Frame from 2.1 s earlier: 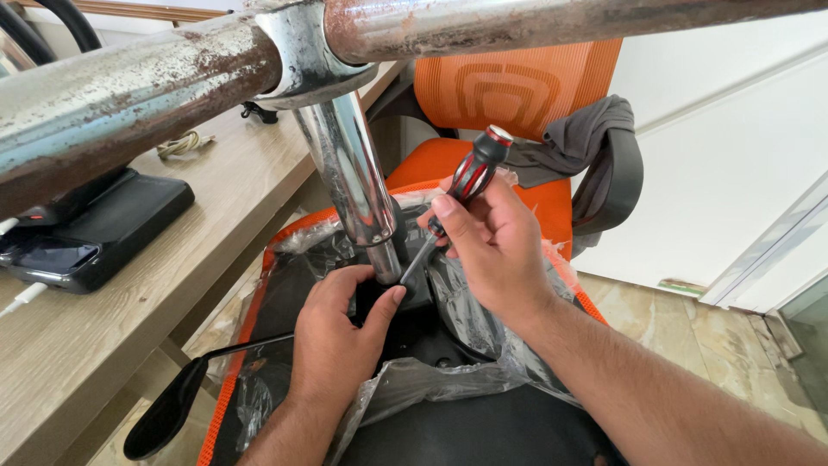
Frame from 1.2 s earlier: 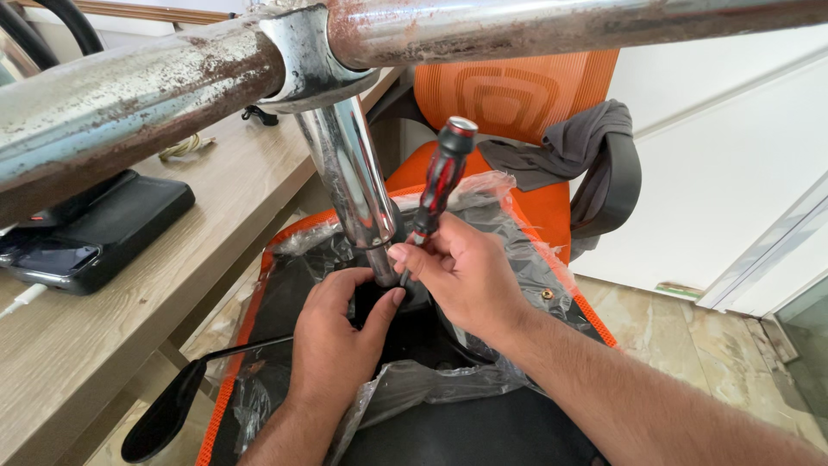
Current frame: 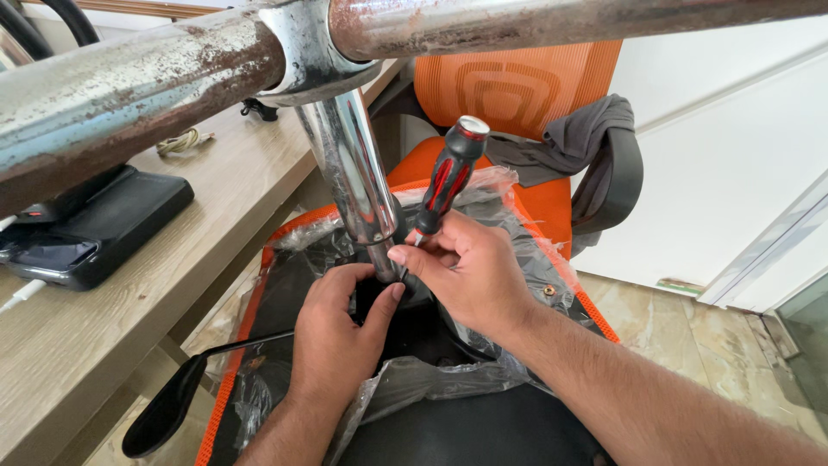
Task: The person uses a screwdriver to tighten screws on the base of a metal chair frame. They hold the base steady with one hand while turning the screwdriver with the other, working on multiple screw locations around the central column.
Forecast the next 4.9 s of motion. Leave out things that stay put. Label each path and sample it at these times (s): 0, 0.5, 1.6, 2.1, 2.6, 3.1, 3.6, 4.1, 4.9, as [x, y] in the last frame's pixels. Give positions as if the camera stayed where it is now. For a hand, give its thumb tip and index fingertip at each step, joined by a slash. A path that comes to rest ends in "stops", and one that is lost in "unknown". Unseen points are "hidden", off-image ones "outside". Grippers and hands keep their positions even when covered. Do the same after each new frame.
right hand: [400, 256]/[417, 248] [400, 259]/[414, 256] [399, 261]/[407, 246] [398, 261]/[407, 243] [401, 260]/[407, 238] [397, 260]/[409, 232] [392, 260]/[417, 244] [394, 259]/[418, 249] [405, 235]/[407, 220]

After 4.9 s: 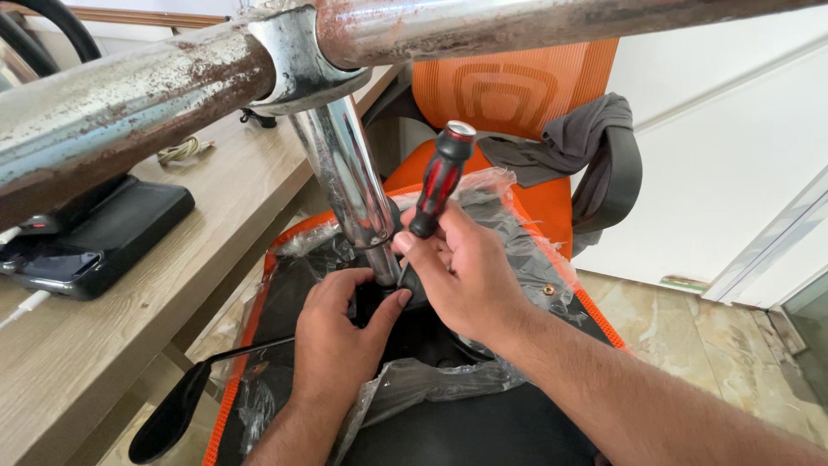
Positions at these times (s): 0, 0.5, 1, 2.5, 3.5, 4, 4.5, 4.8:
red and black screwdriver: [430, 208] [424, 218] [449, 199] [429, 217] [441, 210] [443, 215] [442, 215] [444, 209]
left hand: [403, 297]/[371, 278] [399, 295]/[371, 279] [392, 290]/[349, 263] [397, 294]/[368, 275] stops
right hand: [402, 238]/[404, 223] [401, 233]/[406, 230] [428, 213]/[436, 212] [409, 241]/[404, 226] [413, 234]/[407, 215] [413, 241]/[409, 207] [418, 239]/[411, 199] [415, 232]/[410, 209]

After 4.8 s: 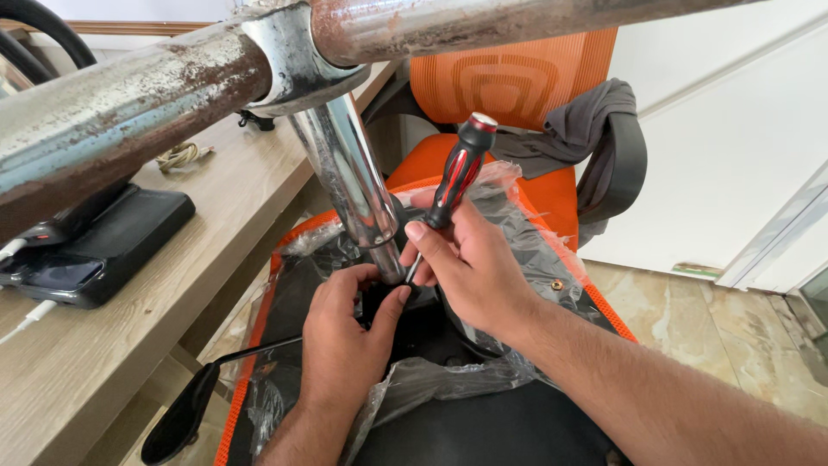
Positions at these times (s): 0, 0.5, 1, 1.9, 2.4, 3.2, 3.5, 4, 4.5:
red and black screwdriver: [445, 205] [439, 205] [435, 204] [432, 204] [432, 205] [435, 202] [440, 210] [447, 218] [449, 253]
left hand: [404, 293]/[373, 272] [400, 290]/[373, 272] [402, 292]/[373, 272] [402, 292]/[373, 272] [402, 294]/[374, 273] [402, 289]/[367, 271] [406, 294]/[389, 289] [409, 299]/[391, 297] [405, 328]/[379, 294]
right hand: [416, 229]/[411, 206] [421, 227]/[423, 229] [419, 229]/[410, 215] [419, 231]/[405, 213] [413, 231]/[405, 221] [420, 225]/[414, 209] [413, 227]/[423, 222] [429, 220]/[429, 203] [434, 255]/[446, 231]

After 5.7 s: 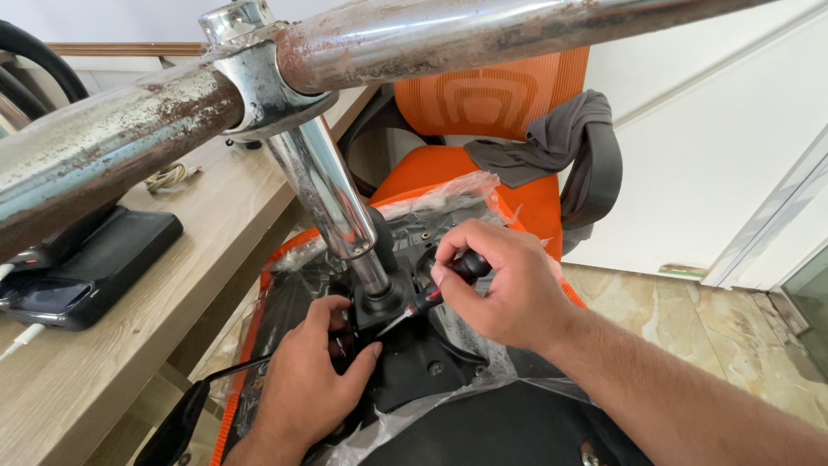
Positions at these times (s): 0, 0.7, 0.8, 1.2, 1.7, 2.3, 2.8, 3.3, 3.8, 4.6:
red and black screwdriver: [435, 293] [445, 278] [447, 278] [463, 274] [477, 263] [470, 269] [464, 268] [463, 274] [460, 266] [454, 269]
black chair adjustment lever: [201, 387] [202, 385] [198, 384] [201, 382] [212, 376] stops
left hand: [378, 349]/[345, 300] [380, 346]/[345, 336] [383, 345]/[338, 356] [387, 345]/[337, 305] [363, 323]/[340, 294] [322, 312]/[321, 318] [353, 319]/[341, 321] [346, 325]/[338, 328] [350, 326]/[344, 317] [376, 337]/[344, 320]
right hand: [440, 274]/[445, 268] [459, 242]/[469, 240] [455, 242]/[462, 240] [475, 229]/[478, 227] [499, 217]/[500, 212] [486, 223]/[488, 215] [482, 219]/[485, 216] [479, 222]/[483, 218] [482, 218]/[486, 213] [464, 230]/[472, 226]

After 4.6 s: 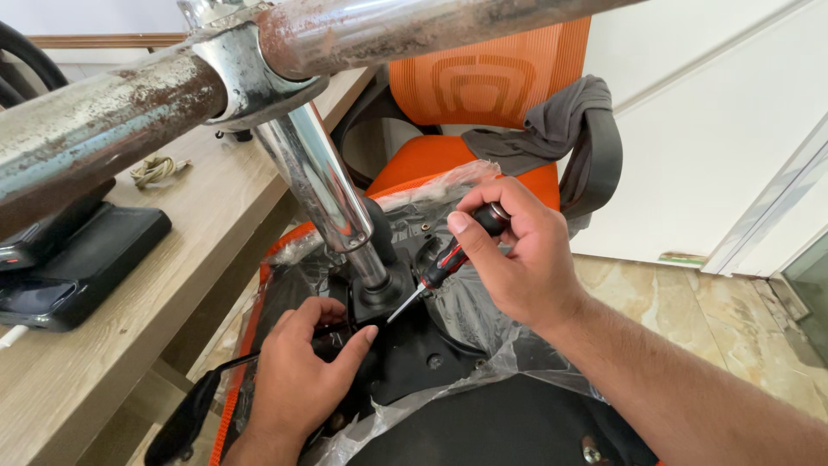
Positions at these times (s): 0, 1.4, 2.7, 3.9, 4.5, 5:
red and black screwdriver: [448, 261] [438, 273] [349, 436] [499, 199] [483, 219] [481, 219]
left hand: [370, 332]/[339, 315] [371, 338]/[342, 297] [364, 345]/[345, 295] [352, 313]/[334, 298] stops
right hand: [457, 222]/[465, 218] [449, 232]/[456, 224] [362, 463]/[352, 401] [509, 170]/[559, 147] [492, 198]/[525, 169] [492, 198]/[526, 168]

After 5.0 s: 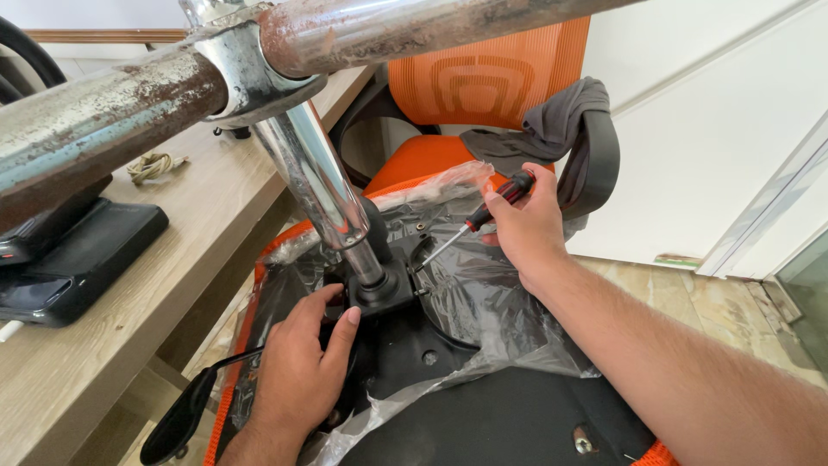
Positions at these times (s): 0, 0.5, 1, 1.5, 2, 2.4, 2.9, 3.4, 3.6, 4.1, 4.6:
left hand: [354, 311]/[337, 290] [354, 313]/[335, 293] [358, 311]/[334, 281] [356, 314]/[338, 293] [361, 303]/[327, 258] [380, 278]/[364, 265] [383, 301]/[354, 265] [379, 310]/[353, 272] [380, 311]/[354, 273] [380, 309]/[354, 273] [380, 303]/[352, 275]
right hand: [490, 196]/[523, 167] [502, 189]/[524, 179] [504, 183]/[519, 175] [495, 192]/[522, 169] [490, 191]/[517, 167] [500, 191]/[519, 170] [503, 187]/[511, 189] [505, 182]/[512, 184] [507, 183]/[516, 189] [507, 184]/[508, 193] [515, 179]/[509, 190]

